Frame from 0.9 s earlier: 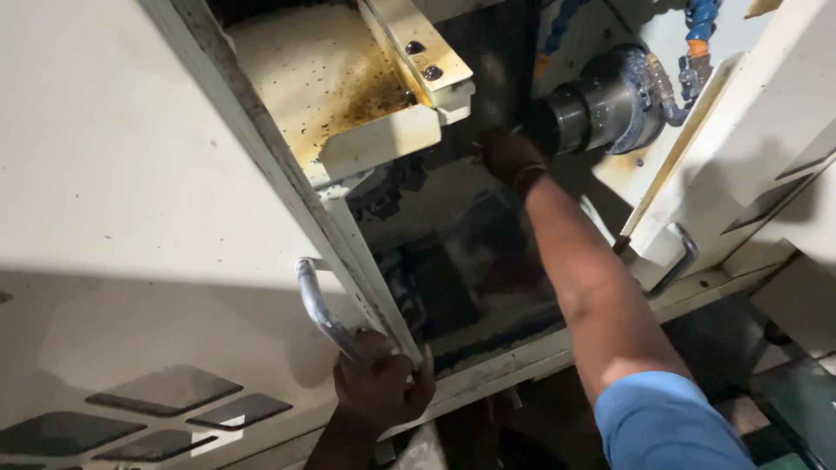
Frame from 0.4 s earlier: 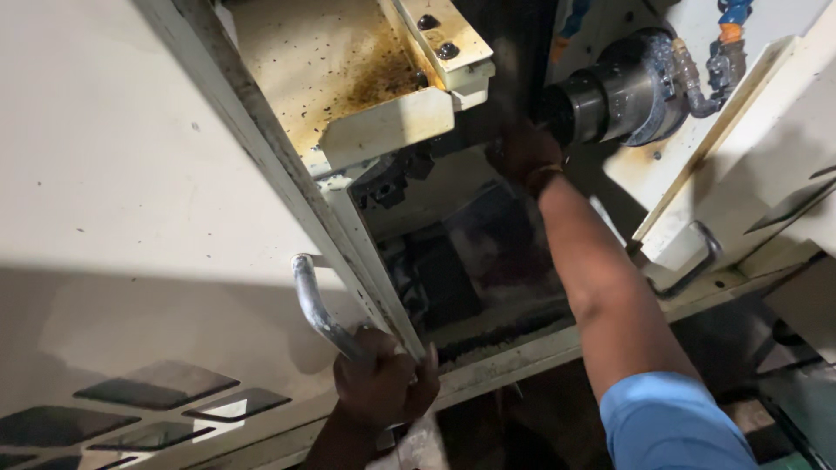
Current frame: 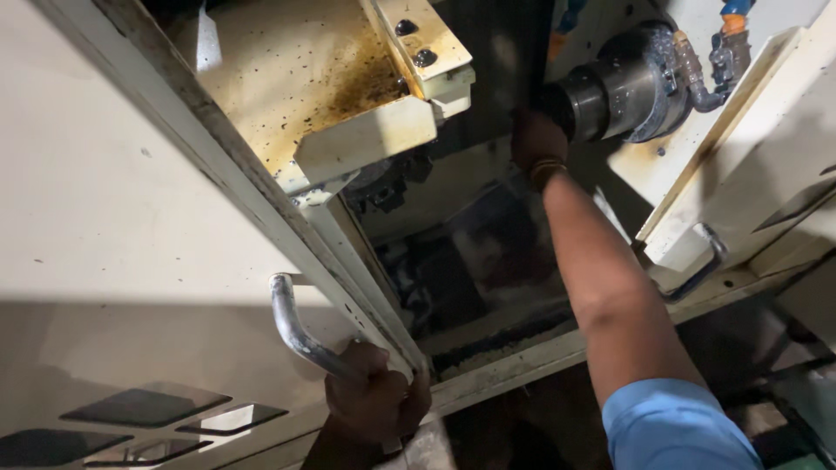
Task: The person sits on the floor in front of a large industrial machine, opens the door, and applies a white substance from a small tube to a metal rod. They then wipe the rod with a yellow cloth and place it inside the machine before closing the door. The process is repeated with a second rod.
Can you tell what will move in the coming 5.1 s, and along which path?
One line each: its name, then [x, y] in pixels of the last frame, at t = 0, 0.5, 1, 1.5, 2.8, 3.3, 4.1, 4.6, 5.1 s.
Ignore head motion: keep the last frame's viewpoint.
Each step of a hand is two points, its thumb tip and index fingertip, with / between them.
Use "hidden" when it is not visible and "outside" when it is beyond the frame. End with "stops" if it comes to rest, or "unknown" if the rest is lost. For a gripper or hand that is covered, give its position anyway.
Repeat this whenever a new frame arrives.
white sliding machine door with red warning label: [137, 274] [161, 270] [160, 252] [370, 406] stops
white sliding machine door with six windows: [764, 157] [764, 157] [764, 157] [701, 207] [602, 139] [542, 291] stops
short shiny machined metal part: hidden hidden [536, 232] hidden [445, 355] outside outside outside outside
left hand: [423, 372]/[394, 393] [426, 370]/[405, 388] [436, 351]/[418, 365] outside outside outside outside outside outside
right hand: [517, 126]/[514, 117] [503, 155]/[521, 127] [534, 250]/[546, 231] [672, 229]/[664, 233] [432, 369]/[441, 332] [598, 404]/[606, 373] outside outside outside

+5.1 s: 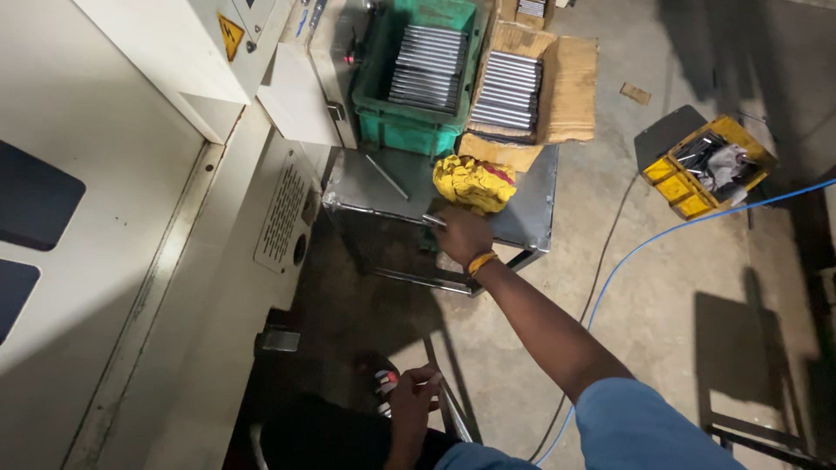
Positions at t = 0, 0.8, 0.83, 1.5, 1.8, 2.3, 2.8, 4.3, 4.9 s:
short metal rod: [434, 221] [406, 348] [406, 351] [393, 367] [396, 366] [399, 374] [387, 235] hidden hidden
long metal rod: [387, 176] [387, 176] [387, 176] [387, 176] [387, 176] [387, 176] [387, 176] [391, 369] [390, 365]
left hand: [436, 379]/[434, 374] [377, 352]/[396, 355] [375, 352]/[395, 357] [374, 356]/[394, 366] [374, 356]/[392, 365] [370, 357]/[384, 353] [352, 356]/[369, 363] [358, 351]/[375, 364] [360, 349]/[378, 360]
right hand: [435, 231]/[436, 220] [404, 360]/[400, 342] [404, 362]/[396, 342] [397, 370]/[399, 361] [401, 369]/[402, 364] [389, 393]/[408, 378] [381, 243]/[391, 233] [409, 365]/[428, 363] [405, 361]/[428, 356]

